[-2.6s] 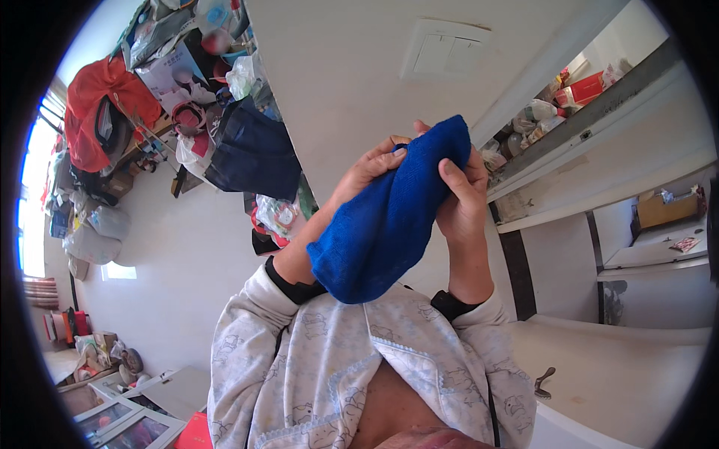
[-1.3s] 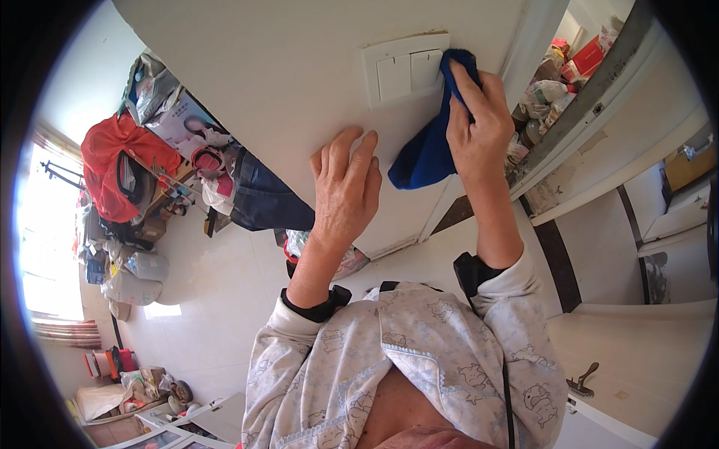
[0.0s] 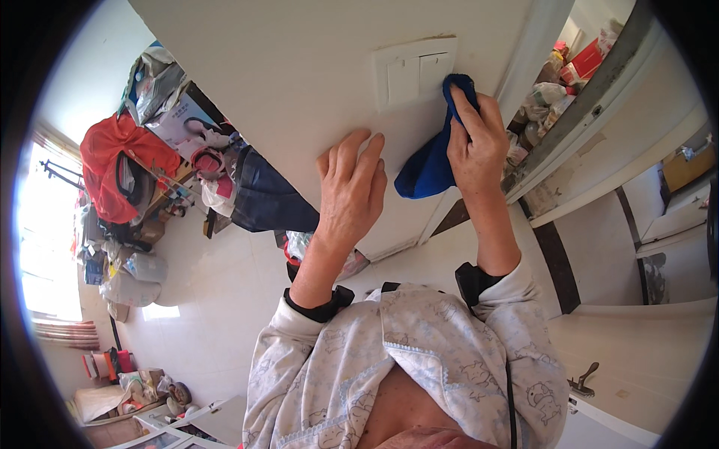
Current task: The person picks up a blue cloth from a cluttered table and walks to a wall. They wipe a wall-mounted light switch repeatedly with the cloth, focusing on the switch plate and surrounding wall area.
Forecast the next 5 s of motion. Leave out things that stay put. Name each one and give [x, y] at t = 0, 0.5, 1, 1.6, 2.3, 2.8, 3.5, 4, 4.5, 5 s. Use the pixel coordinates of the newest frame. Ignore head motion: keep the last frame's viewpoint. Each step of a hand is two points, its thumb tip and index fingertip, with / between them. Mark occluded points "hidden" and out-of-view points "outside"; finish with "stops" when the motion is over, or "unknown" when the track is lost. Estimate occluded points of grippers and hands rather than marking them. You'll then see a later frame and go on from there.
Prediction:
blue cloth: [435, 154] [419, 167] [393, 174] [380, 176] [388, 159] [431, 156] [270, 267] [243, 246] [202, 234] [220, 193]
left hand: [375, 166]/[380, 139] [376, 168]/[381, 141] [368, 174]/[372, 146] [342, 185]/[344, 161] [343, 189]/[347, 164] [335, 186]/[340, 165] [285, 248]/[285, 182] [217, 212]/[221, 200] [187, 204]/[201, 192] [199, 160]/[213, 156]
right hand: [453, 122]/[450, 89] [433, 138]/[431, 106] [407, 145]/[403, 115] [396, 144]/[396, 109] [412, 95]/[413, 60] [467, 75]/[471, 48] [265, 223]/[256, 198] [230, 200]/[236, 196] [195, 183]/[200, 183] [214, 147]/[232, 127]

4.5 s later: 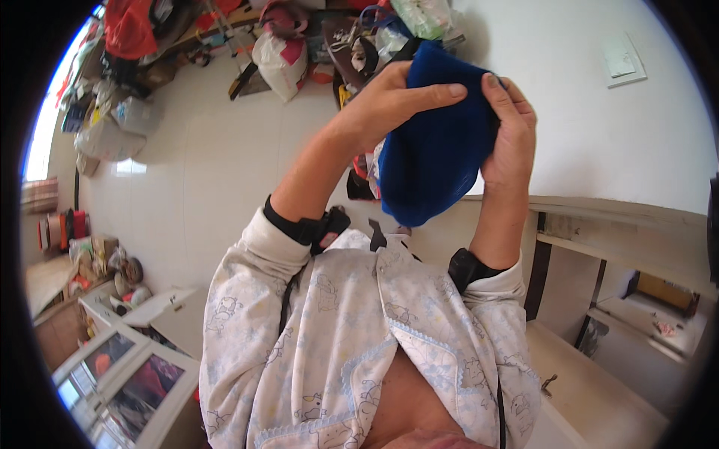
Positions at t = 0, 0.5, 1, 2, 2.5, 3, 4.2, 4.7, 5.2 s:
blue cloth: [433, 140] [487, 110] [503, 98] [506, 121] [527, 115] [581, 96] [585, 78] [589, 82] [592, 83]
left hand: [463, 93]/[466, 86] [481, 45]/[494, 57] [516, 37]/[536, 65] [558, 65]/[563, 76] [623, 62]/[628, 39] [624, 65]/[630, 38] stops
right hand: [488, 78]/[483, 80] [538, 72]/[543, 63] [524, 82]/[530, 77] [556, 124]/[560, 123] [568, 123]/[574, 130] [583, 105]/[614, 94] [598, 92]/[622, 81] [605, 96]/[623, 88] [602, 98]/[627, 85]

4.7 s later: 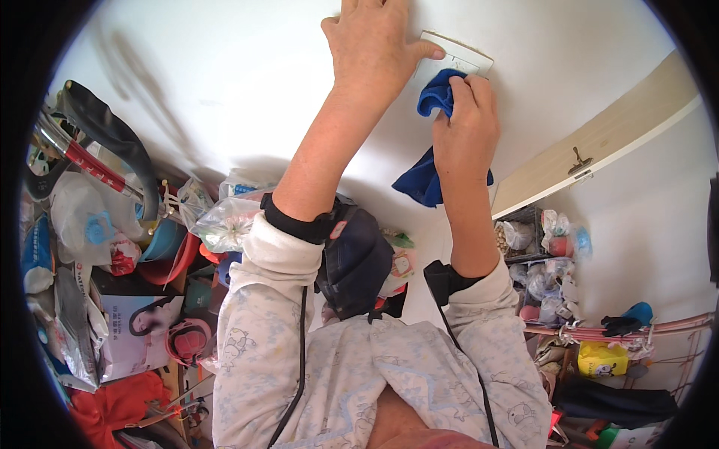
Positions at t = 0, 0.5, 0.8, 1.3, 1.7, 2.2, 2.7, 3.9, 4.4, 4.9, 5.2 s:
blue cloth: [433, 112] [437, 111] [440, 107] [432, 112] [435, 160] [428, 108] [426, 110] [409, 108] [419, 112] [436, 113] [431, 123]
left hand: [425, 45]/[398, 16] [428, 46]/[401, 17] [428, 47]/[401, 17] [423, 47]/[397, 15] [428, 45]/[401, 14] [425, 46]/[398, 16] [424, 46]/[399, 18] [421, 40]/[401, 14] [414, 31]/[399, 9] [425, 39]/[401, 11] [425, 46]/[400, 11]
right hand: [452, 101]/[454, 73] [453, 108]/[456, 69] [456, 113]/[460, 74] [451, 118]/[453, 80] [468, 126]/[478, 94] [447, 116]/[449, 74] [446, 110]/[444, 89] [433, 107]/[426, 78] [438, 106]/[435, 79] [455, 112]/[452, 81] [452, 121]/[450, 97]

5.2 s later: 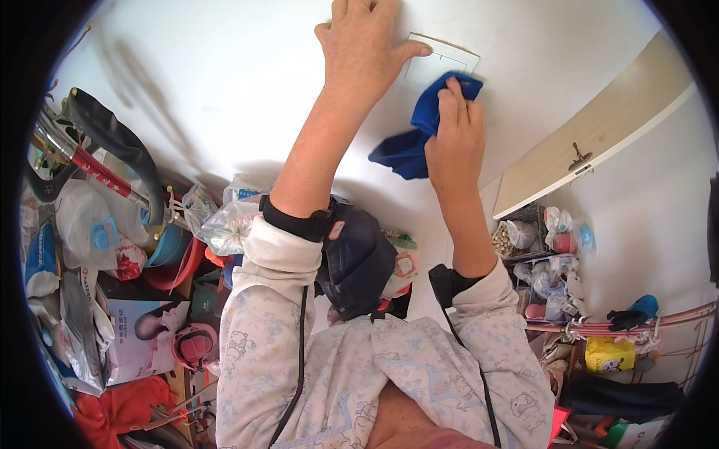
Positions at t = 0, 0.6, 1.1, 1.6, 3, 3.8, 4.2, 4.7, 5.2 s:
blue cloth: [425, 121] [433, 111] [412, 128] [414, 130] [402, 114] [409, 106] [418, 109] [426, 122] [425, 129]
left hand: [416, 47]/[390, 15] [414, 47]/[389, 18] [414, 46]/[388, 20] [416, 44]/[391, 18] [415, 45]/[391, 21] [401, 34]/[390, 12] [400, 36]/[388, 14] [410, 46]/[389, 13] [408, 46]/[385, 14]
right hand: [446, 119]/[442, 95] [453, 112]/[451, 88] [430, 123]/[426, 102] [428, 123]/[425, 103] [429, 119]/[420, 85] [431, 103]/[423, 72] [440, 108]/[434, 77] [446, 124]/[444, 100] [447, 125]/[446, 99]

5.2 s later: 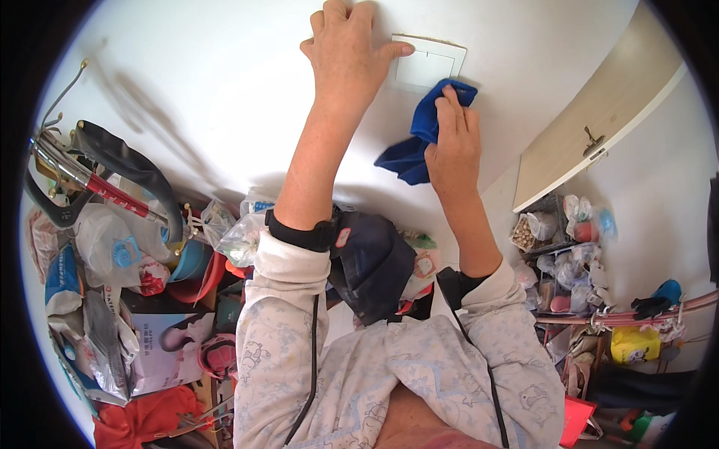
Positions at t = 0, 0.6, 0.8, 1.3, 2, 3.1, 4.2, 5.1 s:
blue cloth: [424, 129] [428, 110] [424, 127] [414, 133] [382, 128] [428, 133] [405, 131] [438, 195]
right hand: [447, 122]/[440, 96] [447, 112]/[443, 83] [445, 123]/[440, 97] [428, 128]/[423, 106] [403, 120]/[395, 103] [446, 135]/[441, 104] [424, 124]/[418, 99] [478, 142]/[466, 126]

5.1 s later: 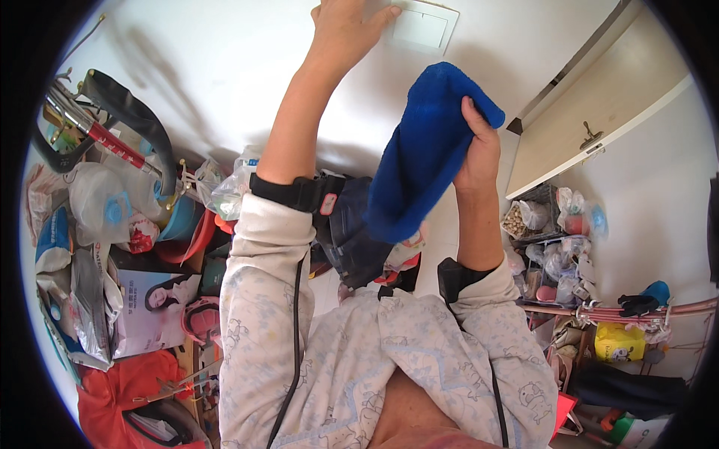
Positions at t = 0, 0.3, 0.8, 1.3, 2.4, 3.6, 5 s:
blue cloth: [427, 146] [428, 153] [448, 139] [429, 147] [440, 150] [434, 95] [436, 92]
left hand: [398, 22]/outside [413, 106]/[396, 98] [445, 160]/[426, 138] [417, 122]/[411, 124] [404, 18]/outside [417, 12]/outside [415, 11]/outside
right hand: [467, 97]/[458, 84] [480, 99]/[454, 90] [487, 111]/[449, 103] [462, 125]/[453, 115] [458, 112]/[463, 102] [449, 41]/[459, 41] [442, 82]/[445, 61]

